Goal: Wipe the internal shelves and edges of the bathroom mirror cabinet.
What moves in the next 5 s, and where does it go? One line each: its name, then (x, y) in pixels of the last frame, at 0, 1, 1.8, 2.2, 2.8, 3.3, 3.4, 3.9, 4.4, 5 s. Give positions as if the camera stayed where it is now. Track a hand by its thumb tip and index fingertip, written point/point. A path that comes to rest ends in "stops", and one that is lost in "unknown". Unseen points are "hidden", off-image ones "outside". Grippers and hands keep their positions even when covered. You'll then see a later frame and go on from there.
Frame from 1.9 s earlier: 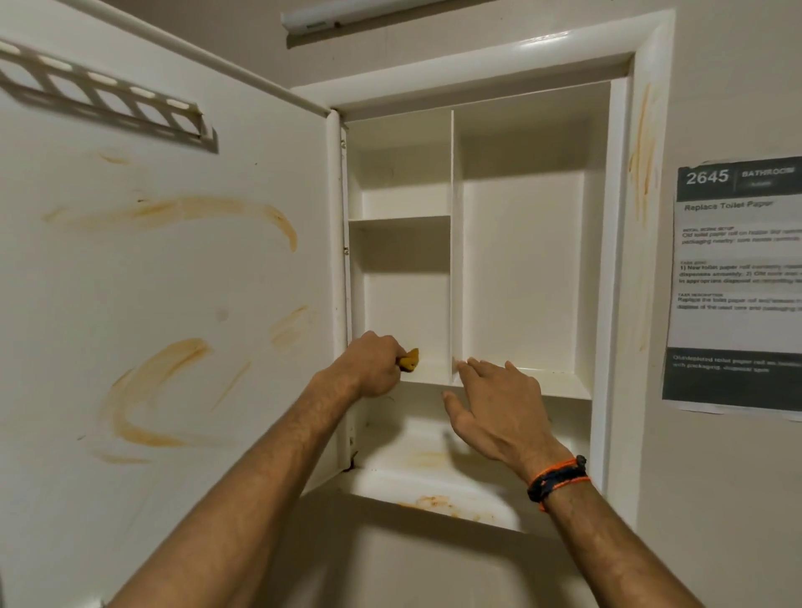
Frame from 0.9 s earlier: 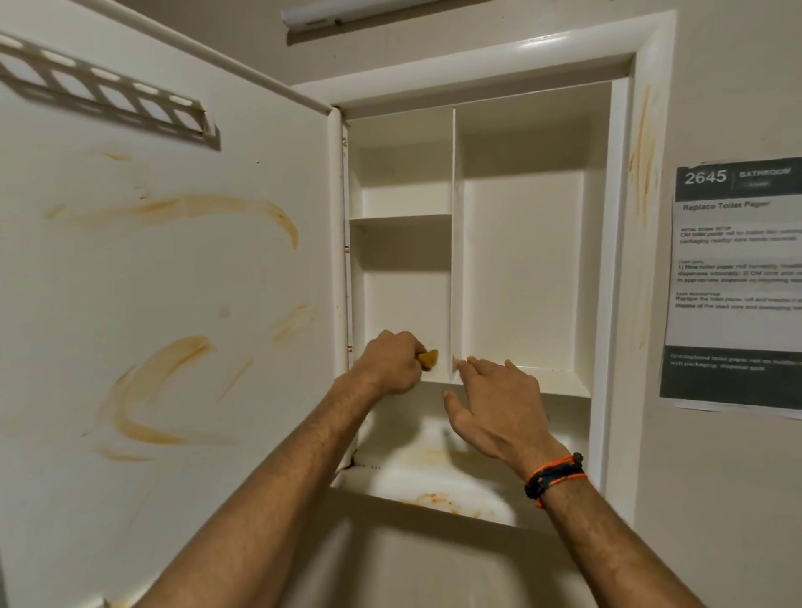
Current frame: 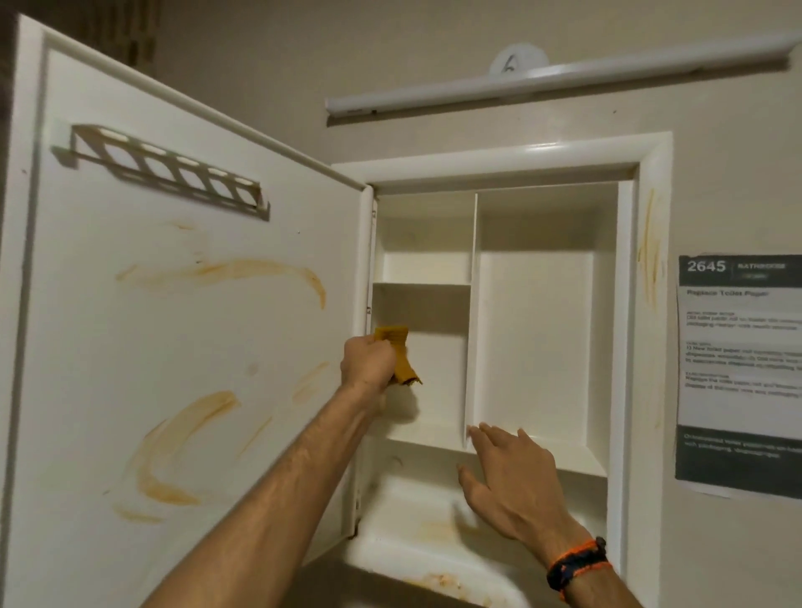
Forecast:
folded yellow cleaning cloth: (397, 352) (403, 347) (439, 367) (454, 425) (421, 446) (448, 491) (461, 505) (500, 528) (491, 415) (507, 420)
left hand: (385, 354)/(397, 341) (398, 382)/(378, 334) (434, 399)/(477, 360) (445, 424)/(464, 429) (417, 425)/(438, 435) (435, 472)/(454, 470) (448, 482)/(466, 481) (471, 488)/(471, 487) (446, 470)/(449, 422) (444, 486)/(445, 421)
right hand: (460, 460)/(465, 423) (457, 462)/(463, 412) (462, 459)/(466, 414) (464, 463)/(468, 423) (471, 475)/(477, 418) (473, 472)/(484, 467) (469, 490)/(482, 488) (498, 517)/(496, 501) (513, 422)/(483, 410) (539, 436)/(504, 400)

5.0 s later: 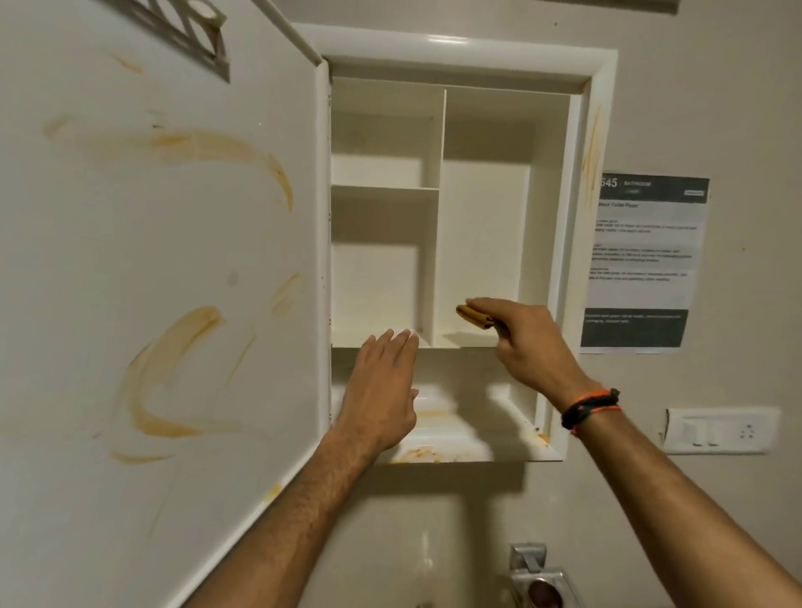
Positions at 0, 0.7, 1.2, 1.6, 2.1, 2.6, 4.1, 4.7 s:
folded yellow cleaning cloth: (475, 316) (503, 383) (468, 406) (476, 415) (452, 406) (434, 408) (389, 420) (372, 421)
left hand: (418, 382)/(415, 326) (384, 367)/(399, 327) (373, 375)/(398, 328) (373, 375)/(398, 328) (372, 375)/(398, 328) (371, 378)/(400, 329) (346, 366)/(391, 329) (347, 370)/(390, 330)
right hand: (504, 325)/(472, 300) (525, 400)/(492, 371) (487, 415)/(466, 403) (494, 422)/(472, 407) (470, 411)/(449, 402) (452, 411)/(430, 404) (408, 434)/(396, 430) (383, 437)/(371, 434)

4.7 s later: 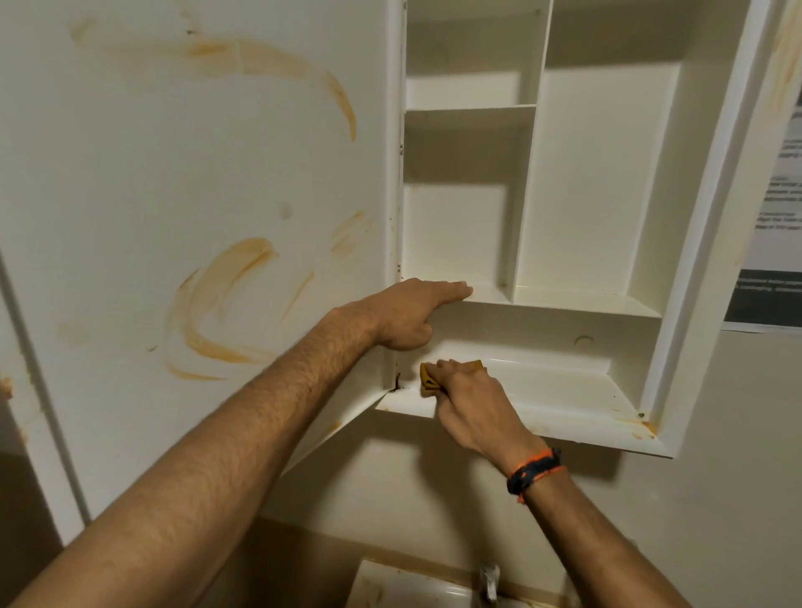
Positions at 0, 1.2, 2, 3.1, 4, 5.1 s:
folded yellow cleaning cloth: (437, 376) (585, 353) (453, 314) (535, 368) (540, 350) (608, 427)
left hand: (414, 320)/(464, 281) (413, 324)/(467, 282) (475, 285)/(471, 294) (476, 261)/(470, 291) (432, 343)/(467, 286) (529, 430)/(522, 386)
right hand: (448, 394)/(435, 389) (600, 356)/(592, 340) (446, 347)/(436, 335) (558, 374)/(542, 368) (566, 373)/(537, 344) (632, 490)/(608, 421)

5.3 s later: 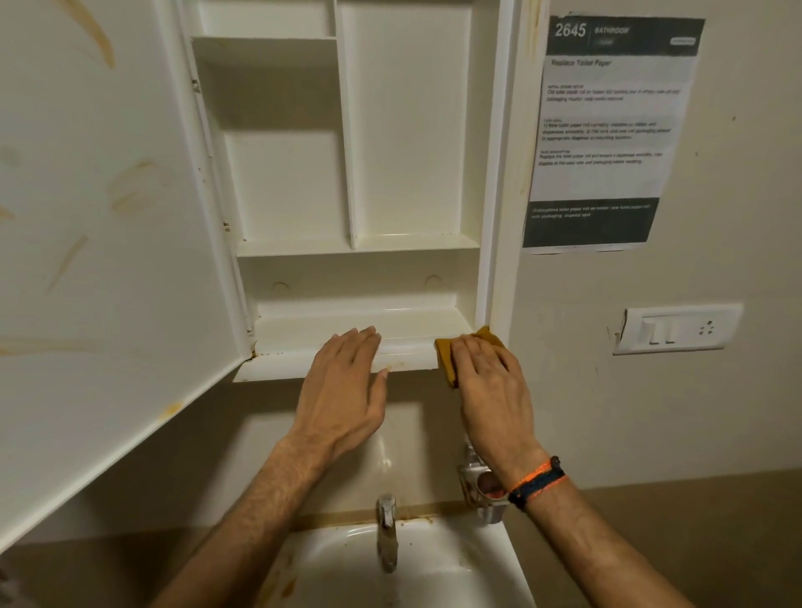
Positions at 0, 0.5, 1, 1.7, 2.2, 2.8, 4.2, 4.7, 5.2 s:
folded yellow cleaning cloth: (464, 352) (464, 344) (481, 363) (473, 365) (468, 365) (463, 338) (447, 363) (455, 363) (387, 365)
left hand: (385, 369)/(377, 333) (384, 372)/(376, 334) (382, 373)/(376, 333) (383, 378)/(377, 333) (384, 380)/(374, 333) (382, 383)/(374, 334) (332, 414)/(298, 397) (319, 426)/(299, 384) (268, 386)/(311, 375)
right hand: (478, 391)/(462, 349) (472, 364)/(456, 348) (501, 385)/(474, 348) (490, 390)/(475, 344) (490, 403)/(477, 345) (476, 380)/(456, 331) (461, 411)/(437, 355) (481, 401)/(446, 354) (402, 393)/(372, 356)

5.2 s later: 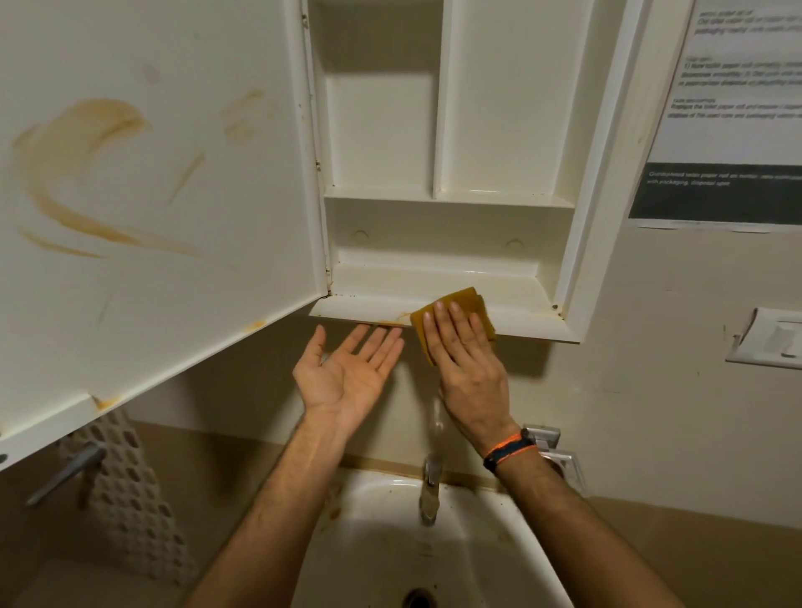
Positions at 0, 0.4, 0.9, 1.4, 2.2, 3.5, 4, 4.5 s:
folded yellow cleaning cloth: (451, 322) (481, 338) (387, 311) (453, 321) (485, 322) (382, 297) (396, 315) (327, 325)
left hand: (336, 322)/(377, 322) (297, 325)/(350, 324) (287, 330)/(346, 330) (286, 329)/(345, 326) (294, 326)/(348, 325) (283, 332)/(345, 324) (251, 332)/(298, 319) (227, 328)/(291, 317)
right hand: (462, 353)/(436, 311) (503, 369)/(467, 327) (394, 341)/(365, 318) (467, 352)/(431, 333) (498, 355)/(460, 340) (370, 330)/(364, 290) (400, 344)/(383, 305) (319, 349)/(313, 317)

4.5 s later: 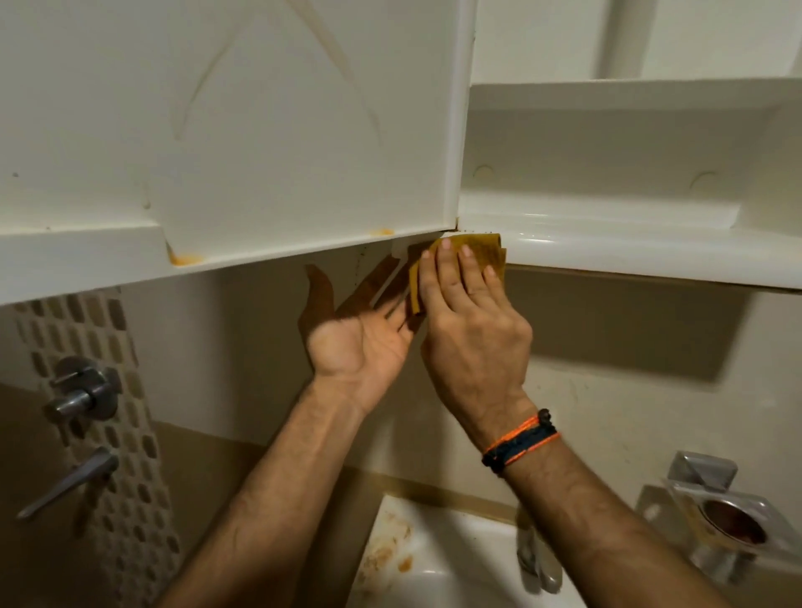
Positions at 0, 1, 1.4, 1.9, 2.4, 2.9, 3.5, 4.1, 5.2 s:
folded yellow cleaning cloth: (459, 265) (442, 263) (439, 252) (464, 253) (498, 226) (567, 214) (550, 200) (526, 194) (517, 219)
left hand: (323, 259)/(399, 261) (302, 261)/(394, 254) (303, 265)/(392, 253) (358, 273)/(431, 262) (386, 263)/(448, 262) (392, 263)/(455, 261) (406, 255)/(460, 264) (403, 253)/(458, 255) (464, 292)/(467, 230)
right hand: (444, 299)/(439, 254) (426, 288)/(421, 258) (419, 289)/(413, 263) (452, 286)/(437, 248) (484, 260)/(479, 223) (543, 224)/(527, 225) (522, 202)/(509, 225) (490, 200)/(476, 210) (492, 255)/(468, 213)

